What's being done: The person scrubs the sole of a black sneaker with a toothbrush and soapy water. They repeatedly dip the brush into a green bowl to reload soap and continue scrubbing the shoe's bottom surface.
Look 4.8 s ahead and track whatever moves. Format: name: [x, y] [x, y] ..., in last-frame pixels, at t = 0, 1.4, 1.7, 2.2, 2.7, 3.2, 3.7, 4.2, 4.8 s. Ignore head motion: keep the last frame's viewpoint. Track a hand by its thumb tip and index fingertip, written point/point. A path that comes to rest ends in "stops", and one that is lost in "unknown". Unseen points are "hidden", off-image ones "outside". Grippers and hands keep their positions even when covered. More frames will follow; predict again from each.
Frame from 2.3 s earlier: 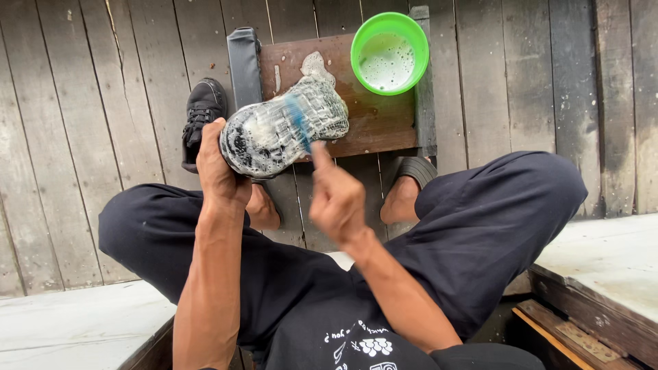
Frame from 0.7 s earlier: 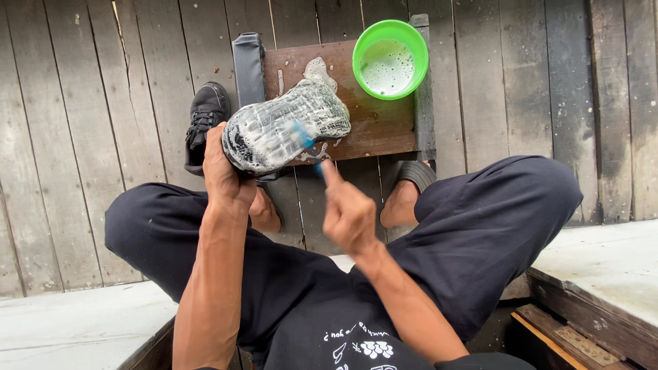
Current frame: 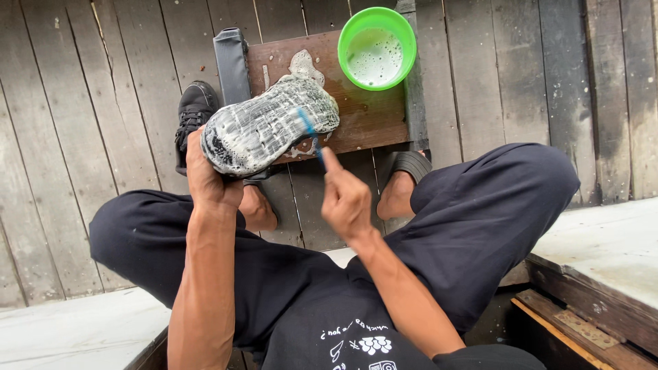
blue toothbrush: [316, 144] [326, 139] [316, 133] [340, 128] [311, 127] [335, 118] [322, 120] [327, 121] [317, 127]
left hand: [220, 124]/[224, 125] [208, 110]/[225, 108] [211, 114]/[227, 114] [212, 117]/[226, 120] [210, 118]/[221, 131] [205, 127]/[209, 135] stops
right hand: [332, 174]/[322, 153] [340, 166]/[329, 151] [331, 166]/[326, 143] [348, 154]/[344, 135] [325, 161]/[319, 136] [342, 145]/[338, 124] [332, 151]/[324, 129] [337, 150]/[330, 130] [328, 159]/[324, 135]

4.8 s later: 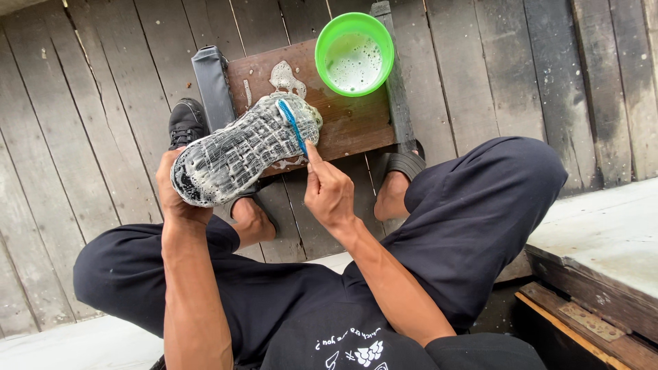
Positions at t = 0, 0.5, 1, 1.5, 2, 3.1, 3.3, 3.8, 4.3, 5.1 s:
black sneaker with soapy sole: [242, 150] [245, 148] [240, 150] [241, 147] [239, 146] [217, 149] [221, 155] [224, 156] [229, 158] [229, 158]
blue toothbrush: [299, 137] [325, 134] [307, 137] [331, 129] [339, 124] [341, 125] [340, 125] [289, 137] [301, 136] [268, 145]
left hand: [187, 147]/[192, 154] [189, 152]/[194, 160] [186, 155]/[192, 160] [182, 154]/[189, 156] [180, 138]/[193, 141] [163, 153]/[172, 161] [159, 155]/[169, 164] [161, 159]/[169, 171] [168, 157]/[169, 176] [169, 154]/[177, 166]
right hand: [314, 167]/[307, 144] [333, 160]/[329, 139] [318, 165]/[312, 142] [341, 156]/[337, 135] [347, 153]/[343, 132] [349, 153]/[344, 133] [349, 154]/[343, 133] [305, 166]/[298, 141] [308, 166]/[308, 143] [291, 173]/[275, 149]

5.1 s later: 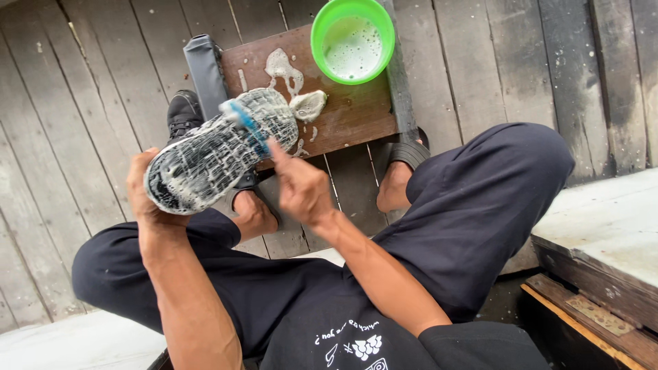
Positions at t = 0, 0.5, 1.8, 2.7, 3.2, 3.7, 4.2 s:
black sneaker with soapy sole: [220, 152] [218, 148] [225, 146] [233, 136] stops
blue toothbrush: [260, 138] [284, 129] [267, 142] [235, 181] [268, 156] [251, 178] [285, 143]
left hand: [157, 149]/[166, 161] [157, 151]/[159, 167] [158, 135]/[175, 141] [174, 134]/[182, 160] [175, 136]/[184, 159] [165, 134]/[175, 138] [160, 139]/[176, 143]
right hand: [285, 166]/[267, 142] [300, 160]/[287, 143] [291, 173]/[275, 148] [269, 218]/[249, 190] [294, 189]/[279, 162] [278, 215]/[260, 184] [305, 176]/[295, 151]

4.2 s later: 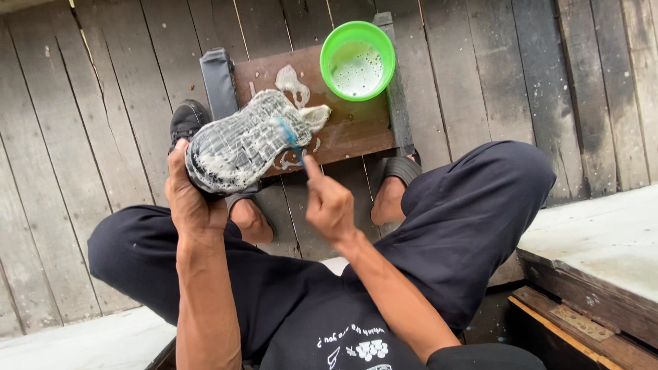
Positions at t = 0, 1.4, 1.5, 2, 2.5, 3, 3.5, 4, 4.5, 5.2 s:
blue toothbrush: [297, 150] [319, 144] [312, 147] [285, 144] [311, 134] [287, 138] [315, 135] [283, 147] [311, 137] [302, 142]
right hand: [314, 182]/[306, 158] [330, 172]/[324, 152] [323, 174]/[315, 152] [304, 174]/[295, 148] [321, 159]/[316, 139] [305, 171]/[297, 148] [325, 159]/[319, 141] [300, 180]/[293, 157] [319, 162]/[314, 143] [313, 168]/[306, 145]

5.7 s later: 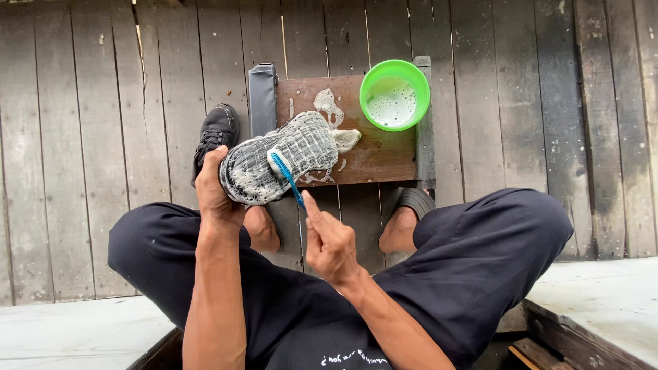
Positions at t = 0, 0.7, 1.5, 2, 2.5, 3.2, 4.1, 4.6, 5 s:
black sneaker with soapy sole: [278, 158] [281, 158] [291, 153] stops
blue toothbrush: [293, 186] [296, 183] [333, 150] [294, 180] [333, 153] [340, 150] [312, 173] [339, 152] [351, 144]
left hand: [227, 148]/[233, 152] [233, 150]/[236, 154] [239, 141]/[252, 144] [238, 151]/[247, 153] [249, 146]/[256, 152] stops
right hand: [312, 220]/[304, 194] [308, 219]/[299, 211] [353, 185]/[339, 155] [325, 214]/[308, 183] [349, 183]/[339, 154] [351, 178]/[344, 152] [335, 203]/[320, 179] [354, 183]/[347, 154] [362, 177]/[355, 150]

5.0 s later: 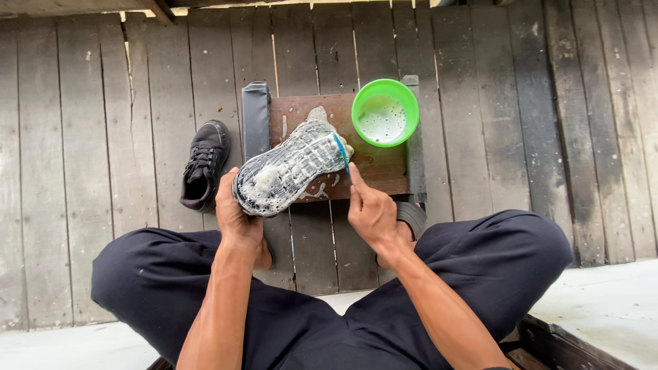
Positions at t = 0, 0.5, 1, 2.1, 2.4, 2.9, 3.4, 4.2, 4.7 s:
blue toothbrush: [345, 158] [306, 185] [338, 160] [337, 163] [335, 166] [324, 172] [302, 199] [328, 172] [340, 167]
right hand: [357, 190]/[349, 164] [328, 218]/[315, 192] [349, 191]/[342, 163] [348, 196]/[341, 169] [348, 198]/[342, 171] [340, 209]/[330, 186] [329, 228]/[311, 204] [343, 205]/[334, 179] [348, 200]/[341, 173]

